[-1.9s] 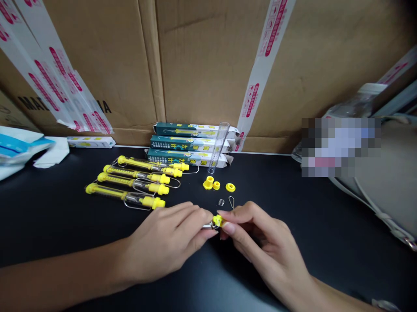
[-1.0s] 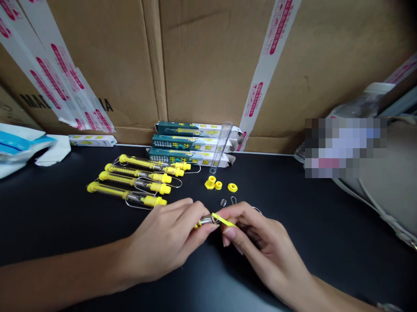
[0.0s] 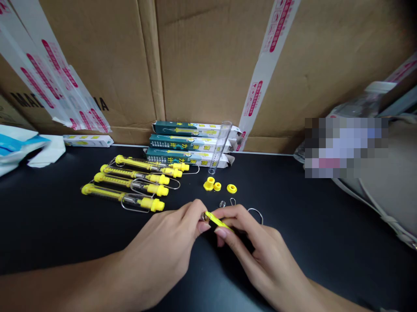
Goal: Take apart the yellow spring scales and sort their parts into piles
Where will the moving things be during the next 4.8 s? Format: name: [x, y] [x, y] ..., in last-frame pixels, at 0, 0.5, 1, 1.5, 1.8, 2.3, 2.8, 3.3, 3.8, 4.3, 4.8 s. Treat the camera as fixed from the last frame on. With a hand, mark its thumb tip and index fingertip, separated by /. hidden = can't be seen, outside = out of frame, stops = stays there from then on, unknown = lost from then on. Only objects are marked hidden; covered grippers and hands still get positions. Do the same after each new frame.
flat yellow threaded stem: [217, 221] [215, 226] [217, 236] [222, 236] [221, 236] [227, 237] [232, 233] [228, 233] [232, 235] [232, 240] [226, 243]
yellow rod with metal spring: [203, 218] [202, 225] [204, 234] [203, 232] [206, 237] [212, 238] [214, 233] [210, 232] [214, 233] hidden hidden
left hand: [194, 222]/[200, 236] [208, 223]/[197, 244] [202, 229]/[201, 249] [208, 235]/[203, 252] [211, 239]/[205, 257] [211, 241]/[205, 259] [211, 236]/[198, 254] [212, 235]/[211, 240] [215, 239]/[203, 251] [212, 232]/[200, 248] [203, 232]/[195, 252]
right hand: [221, 228]/[211, 225] [221, 230]/[212, 237] [220, 228]/[226, 261] [215, 240]/[213, 247] [222, 237]/[216, 251] [225, 238]/[221, 252] [227, 233]/[223, 248] [227, 238]/[218, 250] [229, 238]/[223, 250] [228, 244]/[221, 247] [212, 248]/[214, 261]

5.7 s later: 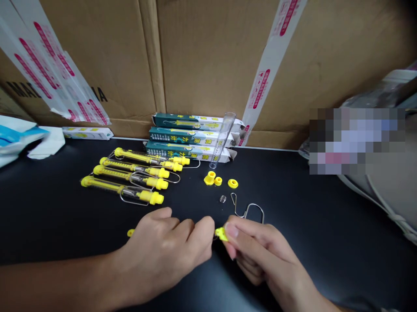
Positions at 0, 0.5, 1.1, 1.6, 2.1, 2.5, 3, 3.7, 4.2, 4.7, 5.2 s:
flat yellow threaded stem: [223, 234] [251, 212] [243, 176] [244, 178] stops
yellow rod with metal spring: [132, 233] [196, 219] [198, 214] [199, 213] [207, 248] [257, 184] [298, 176] [254, 185] [257, 187] [257, 188] [266, 192]
left hand: [199, 224]/[192, 241] [199, 217]/[186, 228] [198, 215]/[198, 216] [191, 213]/[204, 207] [214, 244]/[221, 215] [205, 223]/[213, 198] [204, 226]/[212, 226] [202, 227]/[210, 227] stops
right hand: [232, 215]/[242, 252] [254, 211]/[236, 231] [247, 172]/[244, 174] [249, 174]/[242, 172] [207, 258]/[208, 236] [298, 165]/[279, 171] [302, 155]/[313, 136] [241, 187]/[236, 182] [253, 188]/[248, 179] [257, 189]/[252, 185] [280, 176]/[270, 173]

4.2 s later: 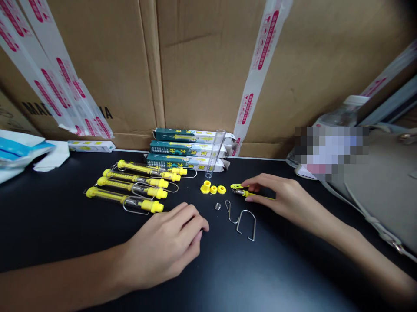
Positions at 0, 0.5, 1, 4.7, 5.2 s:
yellow rod with metal spring: [248, 194] [247, 195] [262, 192] stops
yellow spring scale: [124, 199] [124, 199] [124, 199] [122, 201] [173, 209]
yellow spring scale: [132, 187] [132, 187] [132, 187] [132, 187] [164, 202]
small yellow round nut: [160, 208] [160, 208] [160, 208] [157, 211] [207, 213]
left hand: [198, 231]/[207, 233] [199, 232]/[206, 233] [198, 231]/[207, 232] outside [167, 212]/[165, 197]
right hand: [245, 196]/[241, 188] [249, 197]/[245, 193] [269, 184]/[260, 182] [152, 220]/[151, 210] [201, 219]/[198, 207]

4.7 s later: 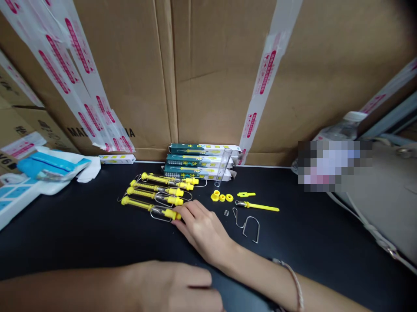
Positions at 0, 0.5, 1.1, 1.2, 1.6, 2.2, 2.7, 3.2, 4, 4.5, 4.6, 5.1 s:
yellow spring scale: [151, 208] [193, 215] [200, 209] [202, 209] [208, 208] [211, 222] [214, 221] [214, 213] [211, 221] [207, 221] stops
yellow spring scale: [155, 196] [182, 208] [163, 215] [159, 216] [168, 212] [190, 215] [177, 210] [158, 199] stops
small yellow round nut: [179, 217] [220, 219] [234, 206] [237, 207] [241, 207] [243, 211] [249, 210] [250, 207] [240, 221] [235, 222] [235, 226] [233, 222]
left hand: outside [189, 219]/[188, 208] [174, 209]/[174, 203] [174, 213]/[172, 201] [170, 222]/[169, 207] [165, 232]/[168, 197] [152, 211]/[158, 203] [139, 198]/[142, 186] [210, 228]/[206, 215] [203, 226]/[204, 220] stops
right hand: [176, 224]/[174, 216] [216, 225]/[212, 215] [230, 213]/[226, 203] [234, 213]/[230, 203] [237, 212]/[234, 201] [240, 217]/[236, 206] [244, 214]/[239, 205] [245, 210]/[240, 202] [238, 228]/[233, 216] [235, 225]/[235, 233] [236, 228]/[238, 239] [234, 224]/[232, 224]

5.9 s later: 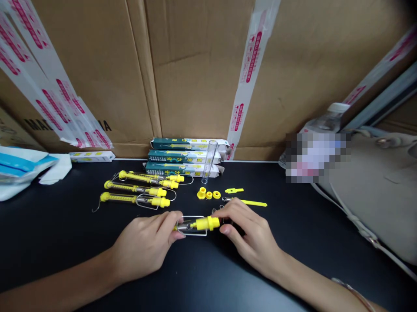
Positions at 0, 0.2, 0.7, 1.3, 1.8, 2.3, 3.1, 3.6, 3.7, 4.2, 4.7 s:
right hand: [216, 228]/[214, 222] [217, 224]/[215, 228] [219, 229]/[216, 230] [215, 227]/[214, 225] [215, 237]/[217, 229] [218, 230]/[217, 232] [213, 234]/[213, 219] [217, 236]/[214, 225] [218, 234]/[217, 227] [215, 232]/[213, 221] [213, 232]/[211, 217]

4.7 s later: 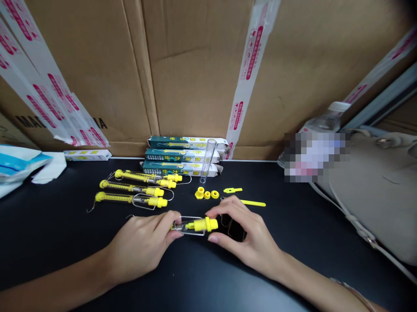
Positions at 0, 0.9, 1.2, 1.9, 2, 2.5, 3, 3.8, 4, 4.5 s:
small yellow round nut: [214, 224] [214, 226] [214, 223] [214, 222] [215, 223] [215, 227] [217, 233] [225, 208] [215, 196] [192, 191]
right hand: [211, 233]/[209, 218] [215, 232]/[214, 229] [215, 229]/[214, 221] [217, 227]/[212, 217] [216, 228]/[212, 220] [215, 229]/[213, 221] [214, 242]/[215, 235] [221, 215]/[221, 207] [214, 202]/[215, 199] [194, 193]/[189, 191]

